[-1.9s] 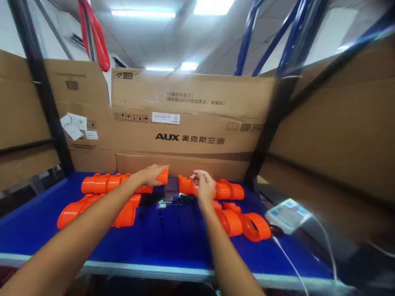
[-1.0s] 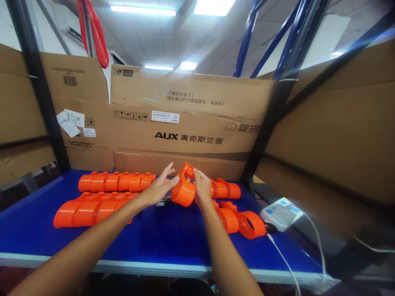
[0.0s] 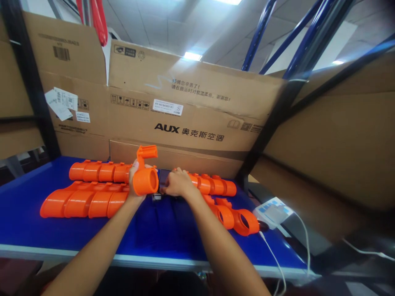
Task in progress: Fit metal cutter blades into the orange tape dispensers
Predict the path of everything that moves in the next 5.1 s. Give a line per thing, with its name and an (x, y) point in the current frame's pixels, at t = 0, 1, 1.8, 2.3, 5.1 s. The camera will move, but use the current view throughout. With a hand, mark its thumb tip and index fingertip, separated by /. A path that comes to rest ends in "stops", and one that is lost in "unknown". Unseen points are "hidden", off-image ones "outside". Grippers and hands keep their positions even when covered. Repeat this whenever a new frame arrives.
orange tape dispenser: (146, 176) (145, 176) (161, 188) (163, 188) hidden
left hand: (135, 161)/(146, 167) (135, 160)/(147, 166) (160, 171)/(163, 166) (162, 171)/(161, 161) unknown
right hand: (160, 190)/(166, 186) (167, 181)/(168, 182) (186, 164)/(185, 163) (187, 164)/(186, 164) unknown

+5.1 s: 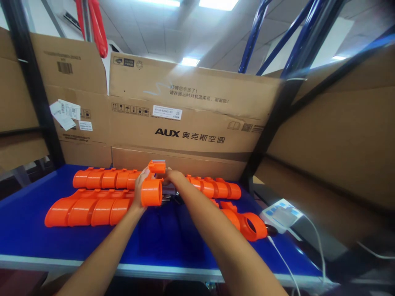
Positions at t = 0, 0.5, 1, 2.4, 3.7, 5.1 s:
orange tape dispenser: hidden (163, 192) (167, 196) (158, 198) (160, 198) (169, 202)
metal cutter blade: hidden (163, 162) hidden (162, 166) (164, 167) (169, 169)
black plastic insert: hidden (178, 155) (173, 166) (162, 170) (164, 170) (169, 173)

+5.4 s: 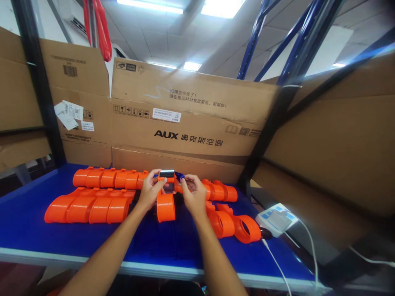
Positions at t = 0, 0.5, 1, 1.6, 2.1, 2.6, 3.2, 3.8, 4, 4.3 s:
orange tape dispenser: (165, 202) (166, 203) (166, 203) (167, 202) (164, 203) (163, 213) (157, 198) (158, 202) (167, 212) (166, 207)
blue plastic side cover: (180, 177) (177, 177) (176, 177) (175, 177) (174, 175) (176, 183) (158, 168) (157, 170) (166, 177) (161, 175)
left hand: (167, 178)/(162, 170) (167, 178)/(162, 170) (168, 178)/(163, 170) (168, 178)/(163, 170) (170, 179)/(168, 170) (172, 184)/(178, 178) (154, 169)/(168, 169) (155, 170)/(169, 171) (163, 177)/(171, 177) (160, 175)/(171, 172)
right hand: (182, 179)/(182, 177) (178, 182)/(178, 180) (177, 182)/(176, 178) (178, 184)/(174, 175) (183, 179)/(181, 167) (180, 179)/(178, 176) (185, 195)/(188, 194) (194, 195)/(192, 195) (191, 175)/(192, 176) (185, 170)/(188, 171)

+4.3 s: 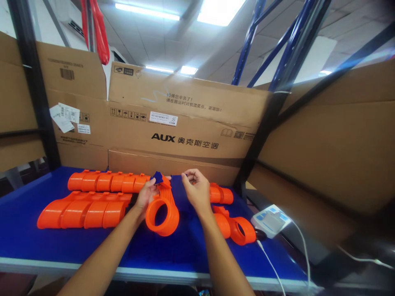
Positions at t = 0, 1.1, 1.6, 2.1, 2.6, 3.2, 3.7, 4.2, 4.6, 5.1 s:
orange tape dispenser: (162, 210) (174, 194) (173, 193) (166, 182) (166, 182) (170, 174) (160, 175) (155, 183) (150, 180) (150, 180)
blue plastic side cover: (158, 178) (169, 177) (173, 180) (174, 184) (172, 185) (176, 158) (164, 171) hidden hidden hidden
left hand: (157, 178)/(167, 175) (160, 181)/(159, 169) (161, 183)/(159, 169) (163, 180)/(157, 170) (162, 180)/(156, 170) (171, 195)/(176, 174) (152, 184)/(164, 166) (146, 190)/(162, 173) (140, 189)/(155, 167) (139, 187)/(150, 167)
right hand: (182, 172)/(184, 174) (174, 183)/(173, 176) (174, 185)/(174, 175) (172, 192)/(173, 173) (171, 193)/(172, 173) (183, 170)/(174, 174) (204, 176)/(192, 175) (201, 179)/(189, 179) stops

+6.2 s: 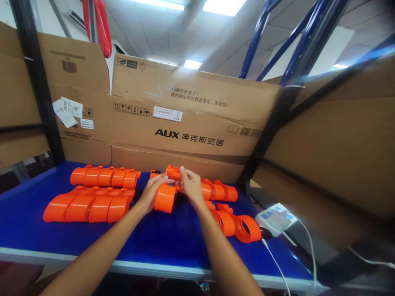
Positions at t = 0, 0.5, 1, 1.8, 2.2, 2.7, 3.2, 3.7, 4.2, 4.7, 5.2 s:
orange tape dispenser: (167, 194) (146, 191) (150, 192) (162, 200) (163, 205) (161, 200) (164, 202) (160, 202) (159, 201) stops
metal cutter blade: hidden hidden (175, 168) (182, 174) (181, 174) (175, 169) (171, 171) (167, 169) stops
left hand: (167, 175)/(173, 176) (151, 172)/(158, 174) (155, 175)/(160, 172) (162, 180)/(161, 168) (164, 182)/(164, 169) (159, 178)/(157, 168) (162, 180)/(163, 171) (159, 179)/(159, 169) stops
right hand: (184, 167)/(179, 178) (155, 192)/(156, 191) (172, 171)/(172, 172) (179, 174)/(177, 171) (178, 175)/(176, 171) (185, 175)/(181, 170) (179, 178)/(175, 174) (175, 198)/(170, 193) (176, 198)/(170, 195) (181, 196)/(177, 193) (181, 197)/(180, 194)

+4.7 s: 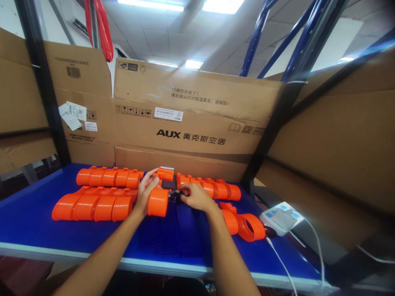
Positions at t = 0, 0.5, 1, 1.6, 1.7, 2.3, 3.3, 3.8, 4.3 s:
orange tape dispenser: (158, 197) (158, 197) (158, 197) (159, 198) (159, 199) (162, 199) (164, 203) (159, 203) (158, 205)
black plastic insert: hidden hidden hidden (180, 193) (180, 194) (183, 176) (170, 175) (163, 175) (164, 177)
right hand: (184, 196)/(179, 193) (184, 197)/(182, 193) (184, 197)/(181, 194) (181, 197)/(178, 194) (180, 196)/(178, 194) (185, 179)/(183, 176) (188, 175)/(183, 170) (187, 192)/(185, 195) (177, 198)/(174, 197)

